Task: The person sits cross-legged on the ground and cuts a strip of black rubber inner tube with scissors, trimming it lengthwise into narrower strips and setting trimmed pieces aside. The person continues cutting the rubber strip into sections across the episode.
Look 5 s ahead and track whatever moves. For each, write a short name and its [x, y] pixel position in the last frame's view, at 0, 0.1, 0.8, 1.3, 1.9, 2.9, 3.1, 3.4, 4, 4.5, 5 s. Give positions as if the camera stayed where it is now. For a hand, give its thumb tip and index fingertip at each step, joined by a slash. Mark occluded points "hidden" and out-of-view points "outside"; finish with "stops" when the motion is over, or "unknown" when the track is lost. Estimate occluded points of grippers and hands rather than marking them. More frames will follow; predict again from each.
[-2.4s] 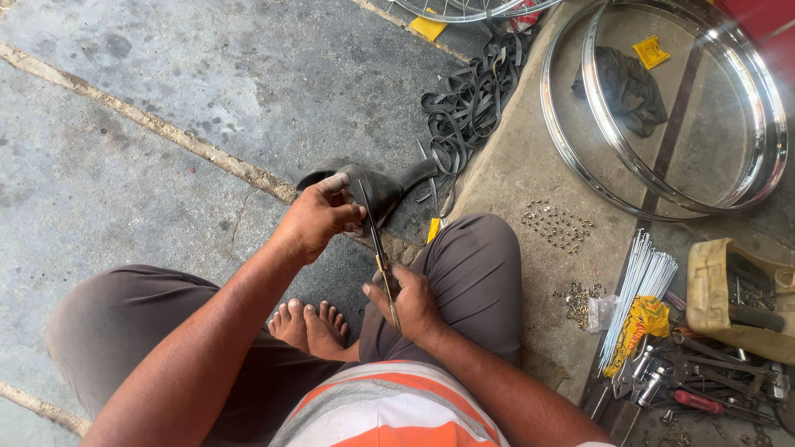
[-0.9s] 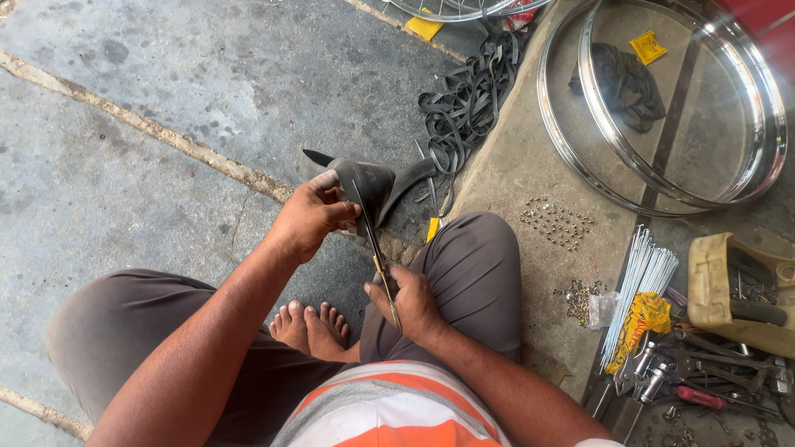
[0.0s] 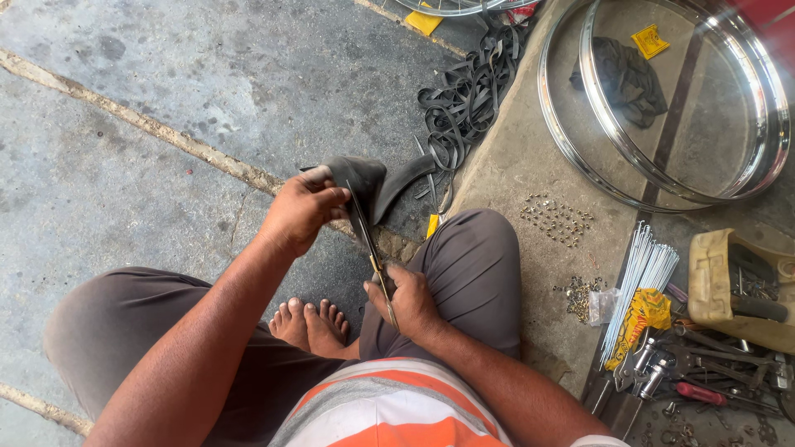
left hand: [346, 192]/[351, 178] [347, 192]/[352, 176] [349, 202]/[356, 184] [343, 191]/[350, 178] [346, 193]/[353, 183] [355, 205]/[358, 173] [348, 203]/[352, 171] [348, 202]/[351, 176] [347, 195]/[349, 180] [342, 195]/[345, 187] [352, 203]/[348, 190]

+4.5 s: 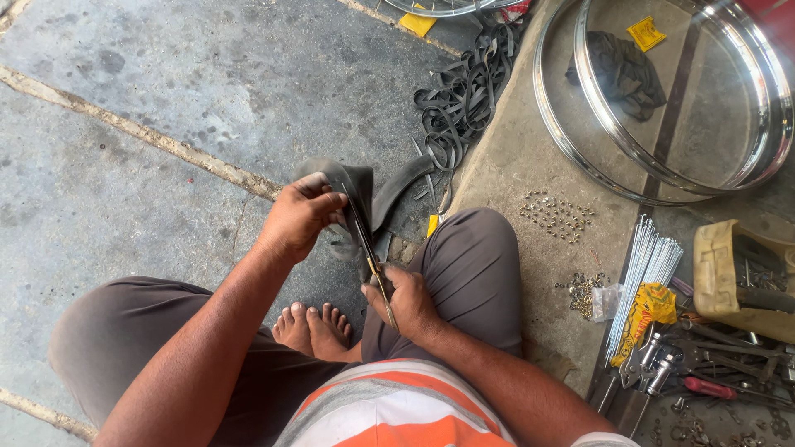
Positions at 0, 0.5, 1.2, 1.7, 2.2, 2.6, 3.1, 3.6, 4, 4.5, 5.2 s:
left hand: [341, 199]/[344, 191] [351, 206]/[347, 194] [350, 207]/[352, 184] [353, 210]/[357, 187] [354, 212]/[357, 179] [348, 198]/[345, 187] [351, 207]/[354, 187] [353, 208]/[357, 195] [339, 195]/[346, 183] [347, 208]/[352, 183] [345, 205]/[349, 183]

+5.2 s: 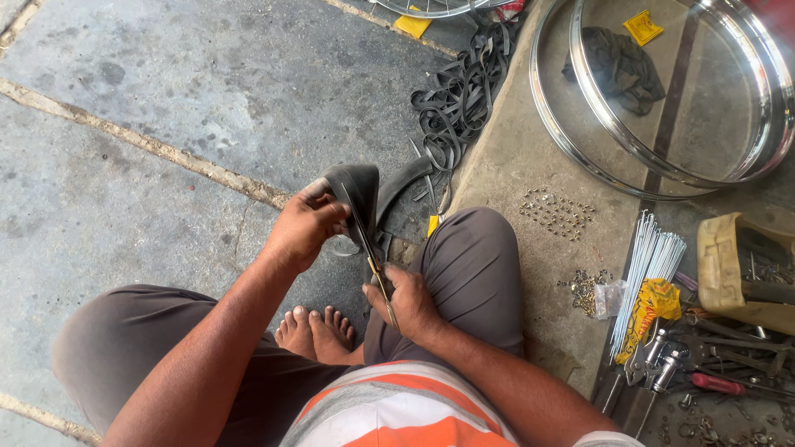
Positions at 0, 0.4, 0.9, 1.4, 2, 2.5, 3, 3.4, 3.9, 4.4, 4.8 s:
left hand: [344, 208]/[348, 186] [352, 213]/[356, 190] [342, 206]/[347, 187] [337, 194]/[343, 186] [340, 201]/[343, 179] [351, 212]/[352, 177] [359, 213]/[355, 169] [346, 193]/[347, 171] [353, 201]/[358, 180] [347, 194]/[353, 179] [357, 211]/[362, 184]

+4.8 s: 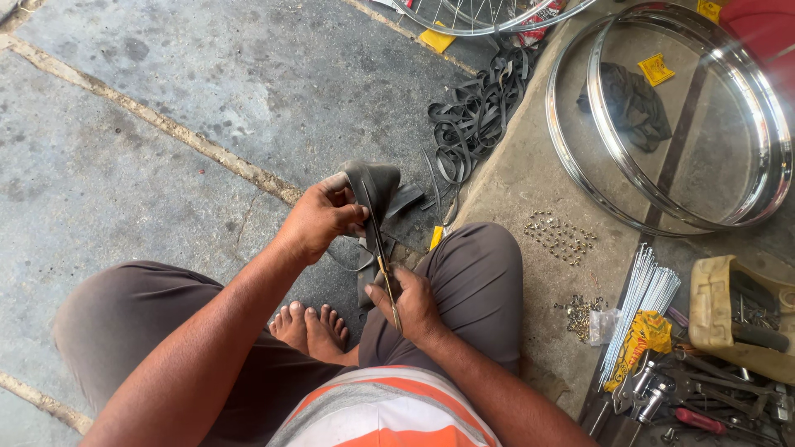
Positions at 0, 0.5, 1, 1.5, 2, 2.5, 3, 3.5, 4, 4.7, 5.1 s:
left hand: [365, 212]/[373, 186] [355, 197]/[364, 184] [360, 209]/[365, 184] [361, 209]/[365, 181] [356, 207]/[365, 180] [350, 198]/[360, 181] [359, 210]/[366, 179] [361, 213]/[368, 185] [359, 209]/[368, 184] [362, 215]/[369, 183] [353, 206]/[357, 179]

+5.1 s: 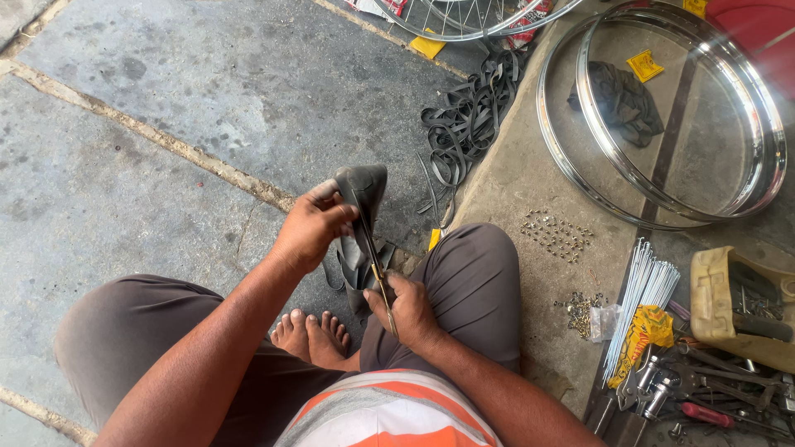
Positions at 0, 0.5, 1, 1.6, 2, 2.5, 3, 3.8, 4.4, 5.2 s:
black rubber inner tube piece: [363, 187] [366, 187] [369, 192] [367, 190] [369, 194] [362, 194] [365, 192] [359, 189] [363, 190] [369, 204]

